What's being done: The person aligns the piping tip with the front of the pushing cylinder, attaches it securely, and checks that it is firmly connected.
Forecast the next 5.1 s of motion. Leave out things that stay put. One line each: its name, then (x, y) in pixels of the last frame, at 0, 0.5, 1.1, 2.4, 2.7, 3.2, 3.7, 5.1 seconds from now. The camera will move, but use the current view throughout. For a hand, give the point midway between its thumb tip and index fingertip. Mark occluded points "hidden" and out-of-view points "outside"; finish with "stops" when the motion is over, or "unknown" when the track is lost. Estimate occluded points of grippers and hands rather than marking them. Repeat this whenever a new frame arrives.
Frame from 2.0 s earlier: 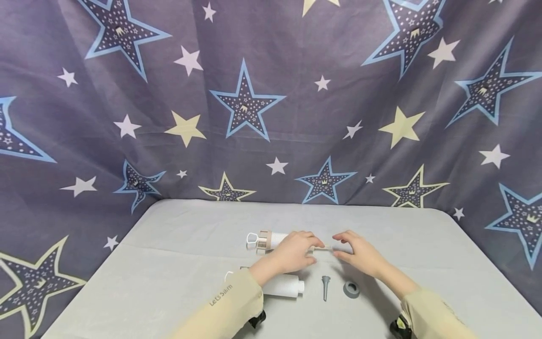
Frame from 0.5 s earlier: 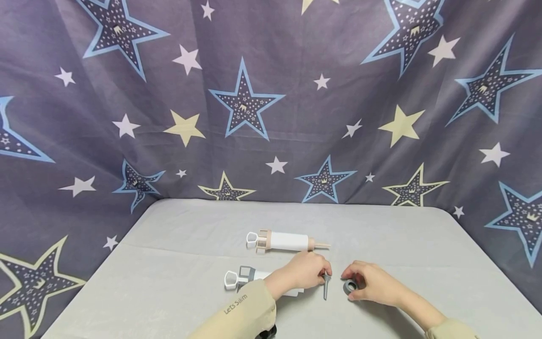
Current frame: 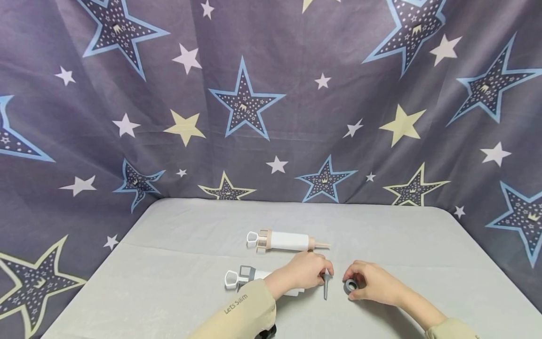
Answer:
gray piping tip: (326, 284) (324, 284) (320, 280) (315, 251) (318, 249) (323, 248) stops
gray screw ring: (351, 286) (350, 286) (347, 283) (329, 256) (326, 253) (323, 248) (321, 245) (319, 246)
left hand: (321, 278) (319, 279) (311, 270) (305, 246) (306, 246) (311, 247) stops
right hand: (341, 288) (341, 288) (338, 282) (322, 258) (320, 254) (317, 249) (313, 246) (311, 247)

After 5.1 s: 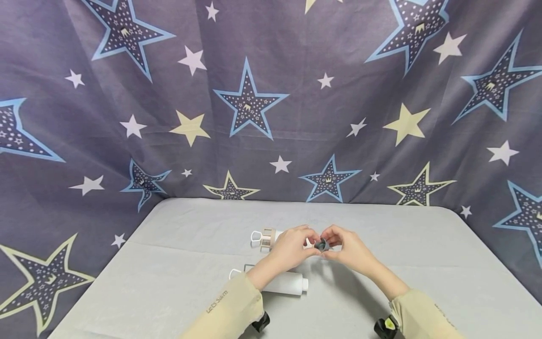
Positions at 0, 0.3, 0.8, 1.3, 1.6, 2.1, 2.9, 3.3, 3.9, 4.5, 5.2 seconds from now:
gray piping tip: (329, 246) (328, 250) (328, 264) (331, 271) (328, 278) (327, 271) (326, 261) (325, 261) (326, 253) stops
gray screw ring: (323, 245) (322, 251) (321, 264) (322, 272) (318, 279) (317, 281) (316, 263) (315, 258) (315, 249) stops
white piping cylinder with gray handles: (274, 282) (274, 282) (274, 282) (274, 282) (274, 281) (275, 282) (277, 263) (278, 260) (278, 250) (279, 247) (281, 245)
left hand: (315, 247) (308, 248) (297, 258) (290, 273) (286, 281) (284, 285) (288, 266) (289, 261) (290, 251) (292, 248) (294, 247)
right hand: (315, 246) (316, 252) (315, 265) (314, 272) (311, 277) (309, 279) (308, 263) (306, 258) (307, 248) stops

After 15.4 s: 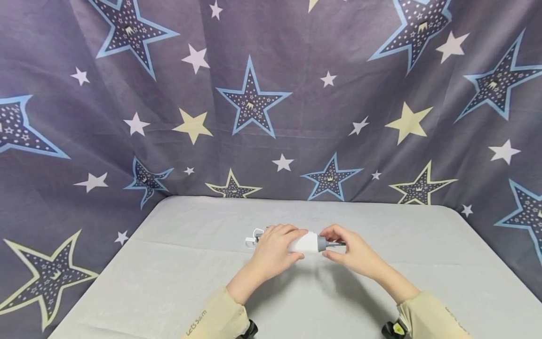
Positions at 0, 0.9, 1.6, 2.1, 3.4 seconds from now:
gray piping tip: (335, 244) (339, 246) (339, 249) (339, 251) (334, 263)
gray screw ring: (322, 243) (324, 245) (325, 248) (324, 250) (323, 263)
white piping cylinder with gray handles: (287, 242) (290, 242) (291, 246) (290, 247) (288, 261)
left hand: (300, 243) (303, 243) (304, 247) (303, 248) (302, 263)
right hand: (316, 243) (318, 242) (317, 248) (317, 250) (315, 263)

